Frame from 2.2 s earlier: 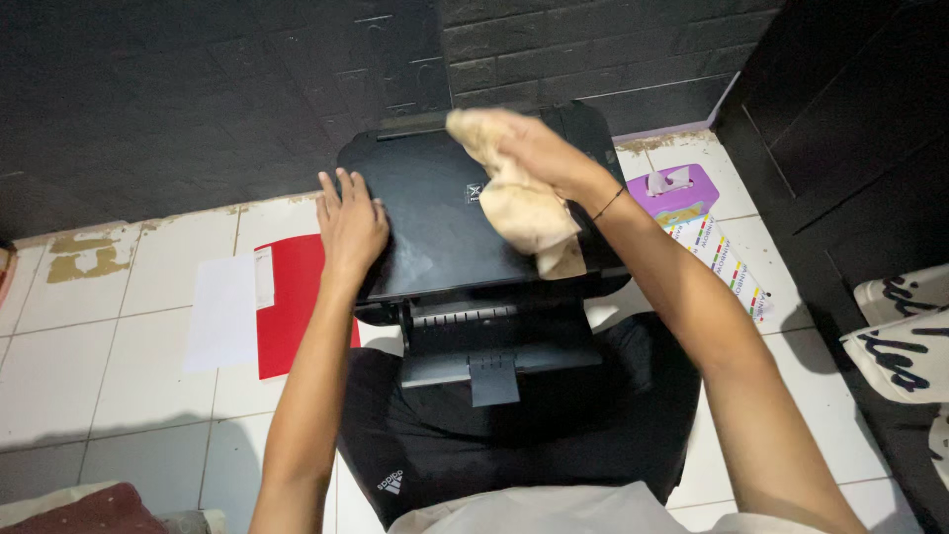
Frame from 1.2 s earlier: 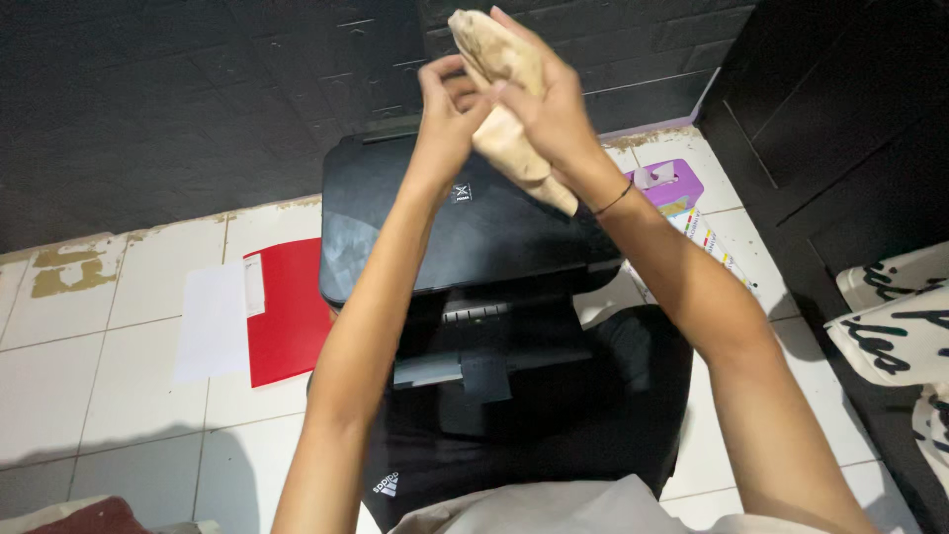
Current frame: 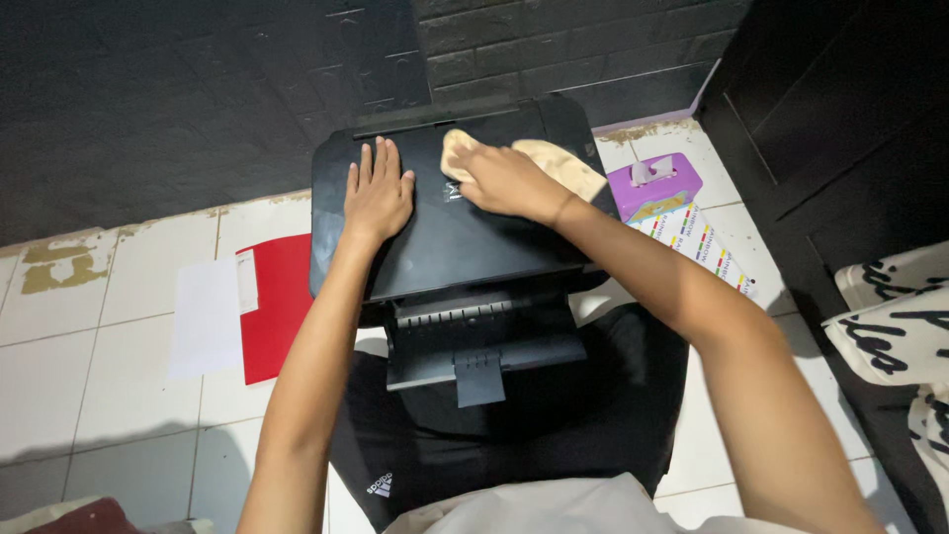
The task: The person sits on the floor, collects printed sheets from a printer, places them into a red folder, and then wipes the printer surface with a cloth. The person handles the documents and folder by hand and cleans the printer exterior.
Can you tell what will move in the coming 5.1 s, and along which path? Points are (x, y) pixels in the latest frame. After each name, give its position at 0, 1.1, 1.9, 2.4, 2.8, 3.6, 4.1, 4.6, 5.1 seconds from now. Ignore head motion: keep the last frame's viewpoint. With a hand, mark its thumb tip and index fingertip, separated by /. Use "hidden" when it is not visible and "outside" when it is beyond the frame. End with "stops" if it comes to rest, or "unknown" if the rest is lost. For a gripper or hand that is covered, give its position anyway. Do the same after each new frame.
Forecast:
beige cleaning cloth: (537, 160) (537, 147) (562, 126) (552, 135) (594, 148) (574, 144) (591, 190) (587, 175) (594, 197)
right hand: (467, 186)/(455, 167) (468, 159)/(452, 143) (526, 119)/(501, 95) (491, 142)/(475, 130) (558, 136)/(541, 129) (550, 127)/(535, 120) (599, 195)/(565, 182) (571, 152)/(547, 118) (600, 213)/(564, 197)

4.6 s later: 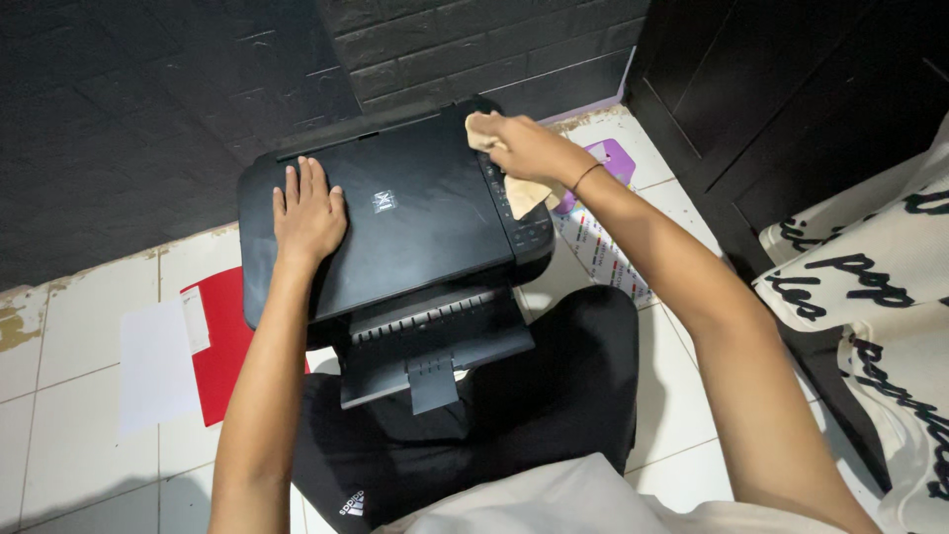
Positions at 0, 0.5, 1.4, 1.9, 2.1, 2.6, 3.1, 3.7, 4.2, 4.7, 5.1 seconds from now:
beige cleaning cloth: (516, 169) (518, 190) (540, 191) (577, 277) (582, 248) (520, 218) (584, 258) (566, 256) (566, 248) (570, 240) (564, 265)
left hand: (338, 190)/(310, 158) (335, 190)/(309, 159) (475, 207)/(465, 168) stops
right hand: (497, 149)/(469, 118) (526, 204)/(489, 193) (524, 177)/(494, 159) (549, 254)/(513, 247) (555, 206)/(525, 195) (515, 208)/(494, 189) (553, 217)/(532, 205) (542, 229)/(516, 219) (558, 222)/(534, 206) (564, 211)/(541, 187) (556, 248)/(534, 223)

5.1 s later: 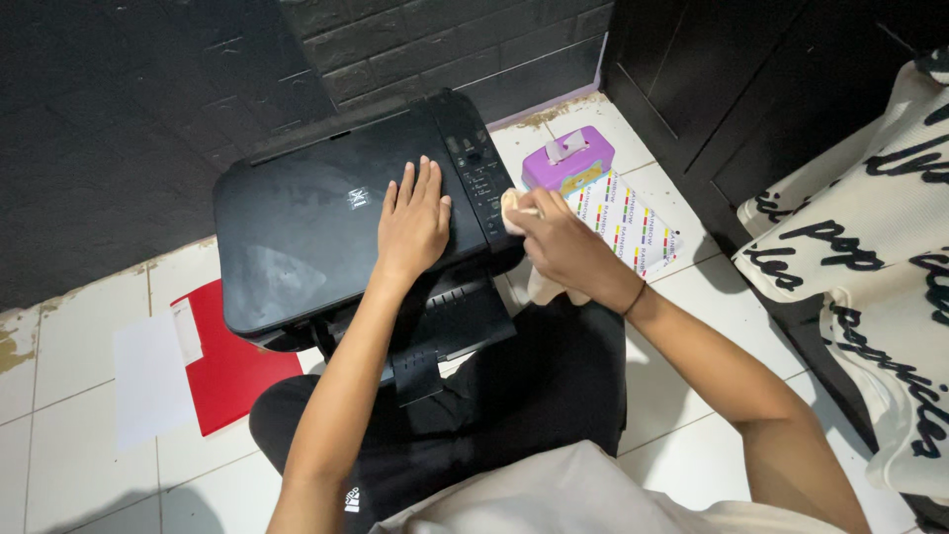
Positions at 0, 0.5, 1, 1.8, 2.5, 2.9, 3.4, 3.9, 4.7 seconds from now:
beige cleaning cloth: (540, 255) (504, 252) (466, 181) (360, 182) (406, 227) (389, 174) (392, 180) (444, 225) (420, 165)
left hand: (445, 200)/(432, 164) (402, 190)/(394, 152) (249, 246)/(229, 210) (243, 270)/(225, 226) stops
right hand: (531, 239)/(507, 216) (501, 257)/(478, 221) (451, 138)/(420, 104) (285, 218)/(257, 211) (376, 298)/(341, 302) (326, 123)/(306, 109) (331, 208)/(311, 200) (403, 288)/(363, 278) (363, 130)/(341, 116)

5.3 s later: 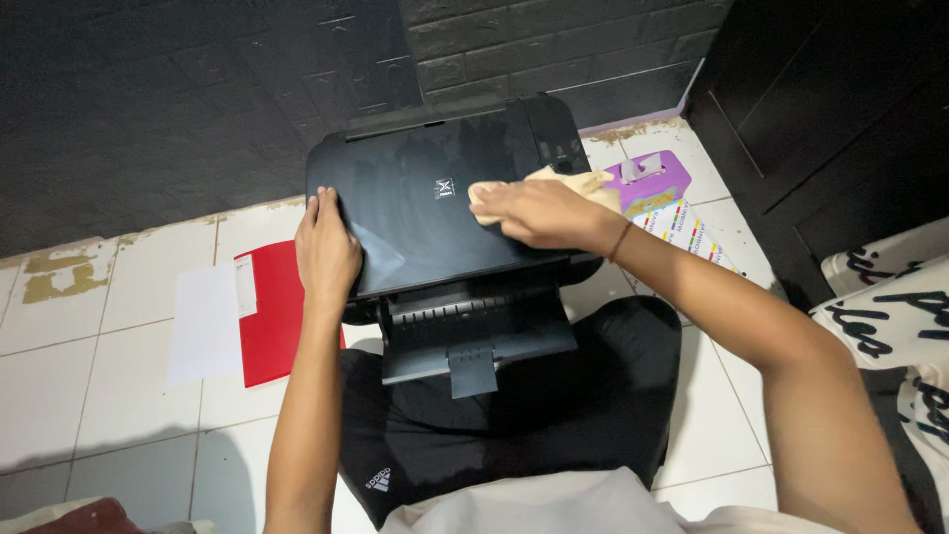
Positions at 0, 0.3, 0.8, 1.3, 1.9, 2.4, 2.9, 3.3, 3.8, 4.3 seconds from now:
beige cleaning cloth: (552, 187) (570, 220) (563, 157) (570, 165) (565, 239) (460, 140) (428, 124) (417, 144) (462, 131) (489, 100)
left hand: (336, 232)/(327, 190) (336, 233)/(326, 190) (337, 232)/(329, 189) (336, 232)/(328, 192) (337, 223)/(330, 188) (357, 169)/(342, 134) (347, 168)/(341, 137) stops
right hand: (502, 224)/(476, 208) (533, 255)/(508, 243) (528, 93)/(510, 79) (523, 190)/(508, 175) (521, 212)/(503, 196) (397, 97)/(374, 76) (350, 131)/(332, 126) (366, 127)/(355, 129) (436, 105)/(428, 109) (488, 49)/(463, 44)

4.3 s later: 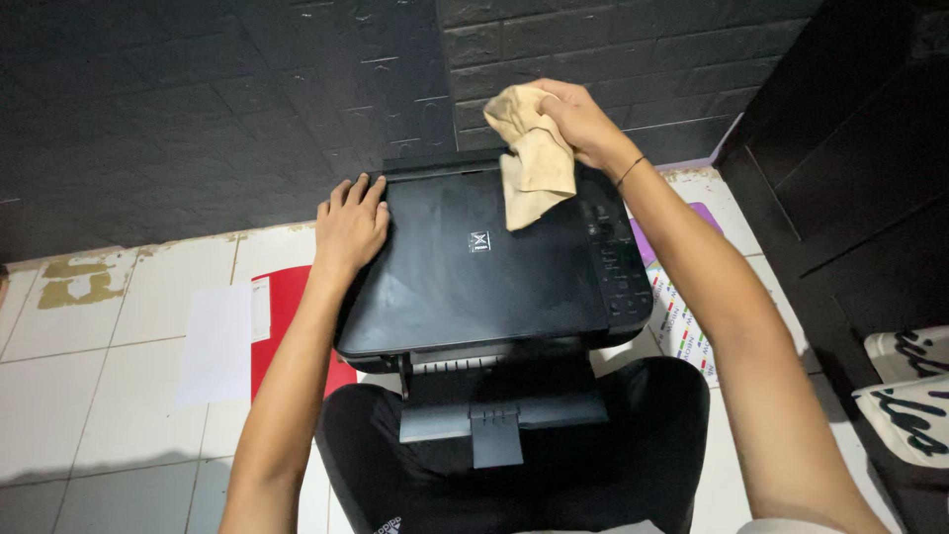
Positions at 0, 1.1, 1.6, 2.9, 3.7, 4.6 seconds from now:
beige cleaning cloth: (534, 154) (493, 215) (511, 180) (477, 177) (555, 191) (550, 162)
left hand: (383, 206)/(378, 176) (475, 174)/(475, 161) (455, 192)/(432, 178) (416, 207)/(386, 176) stops
right hand: (538, 106)/(513, 98) (508, 161)/(497, 139) (491, 136)/(485, 107) (395, 176)/(381, 157) (529, 167)/(489, 158) (482, 153)/(445, 141)

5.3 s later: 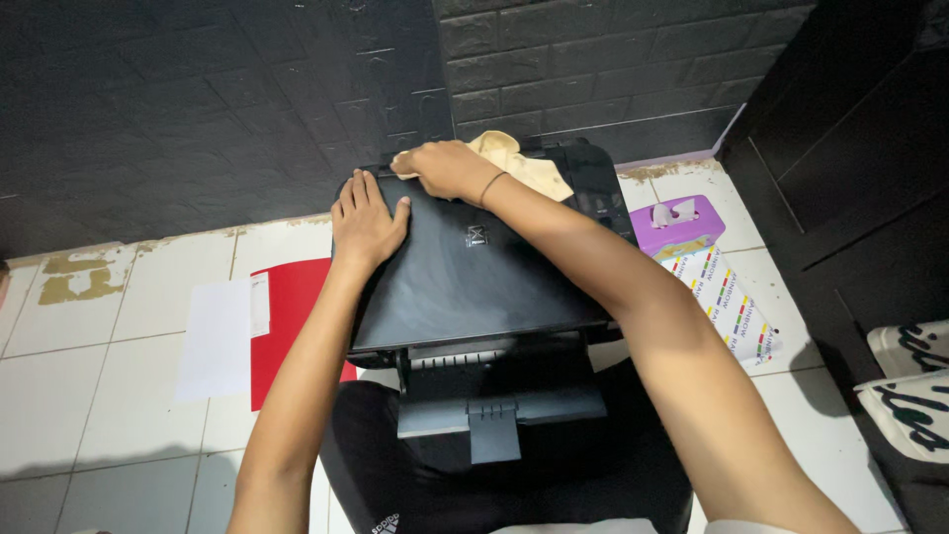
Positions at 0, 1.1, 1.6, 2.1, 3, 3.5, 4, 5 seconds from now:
beige cleaning cloth: (504, 160) (599, 168) (607, 168) (647, 161) (642, 168) (433, 160) (439, 157) (556, 175)
left hand: (405, 202)/(362, 172) (509, 192)/(496, 151) (507, 191)/(496, 153) (507, 191)/(496, 153) (501, 196)/(486, 153) (435, 228)/(418, 187) stops
right hand: (421, 173)/(396, 168) (570, 139)/(533, 135) (579, 136)/(544, 138) (624, 124)/(590, 123) (612, 125)/(585, 122) (385, 141)/(354, 142) (370, 165)/(362, 166) (576, 163)/(551, 155)

